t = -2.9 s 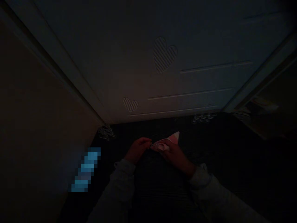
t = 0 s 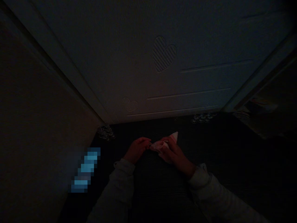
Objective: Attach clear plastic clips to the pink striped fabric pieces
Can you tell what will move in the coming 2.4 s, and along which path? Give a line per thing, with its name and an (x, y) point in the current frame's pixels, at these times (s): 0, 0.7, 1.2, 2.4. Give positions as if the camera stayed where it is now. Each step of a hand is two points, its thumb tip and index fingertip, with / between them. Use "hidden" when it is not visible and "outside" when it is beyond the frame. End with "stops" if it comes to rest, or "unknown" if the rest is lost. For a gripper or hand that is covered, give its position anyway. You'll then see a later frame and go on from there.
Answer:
pink and white striped cloth: (165, 144) (164, 141) (164, 141) (163, 132)
small clear stemmed glass: (154, 147) (154, 146) (155, 147) (154, 128)
left hand: (149, 138)/(150, 140) (149, 138)/(150, 140) (151, 140)/(151, 141) (148, 123)/(151, 118)
right hand: (161, 145)/(159, 143) (161, 145)/(156, 145) (159, 148)/(153, 147) (160, 134)/(155, 130)

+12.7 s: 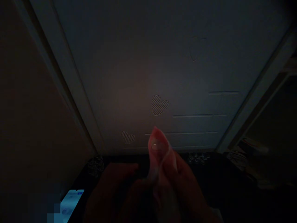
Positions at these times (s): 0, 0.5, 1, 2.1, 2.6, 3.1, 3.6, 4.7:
pink and white striped cloth: (163, 167) (165, 185) (163, 171) (154, 180) (139, 179) (135, 178) (141, 179) (156, 178)
small clear stemmed glass: (157, 151) (156, 173) (158, 161) (148, 173) (131, 169) (127, 166) (139, 165) (163, 159)
right hand: (163, 155)/(152, 147) (158, 159)/(150, 169) (167, 150)/(159, 161) (157, 159)/(150, 175) (152, 177)/(139, 172) (138, 190)/(139, 163) (150, 176)/(147, 164) (152, 161)/(155, 156)

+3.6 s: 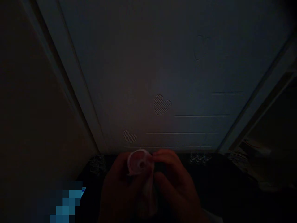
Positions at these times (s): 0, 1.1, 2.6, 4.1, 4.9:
pink and white striped cloth: (144, 178) (159, 177) (152, 182) (152, 182) (152, 191)
small clear stemmed glass: (142, 164) (166, 158) (155, 157) (167, 170) (167, 183)
left hand: (147, 164)/(142, 159) (156, 169)/(158, 175) (150, 162)/(154, 175) (151, 159)/(161, 172) (155, 168)/(154, 164)
right hand: (153, 175)/(150, 163) (155, 160)/(158, 156) (161, 168)/(155, 164) (162, 182)/(162, 168) (188, 182)/(180, 174)

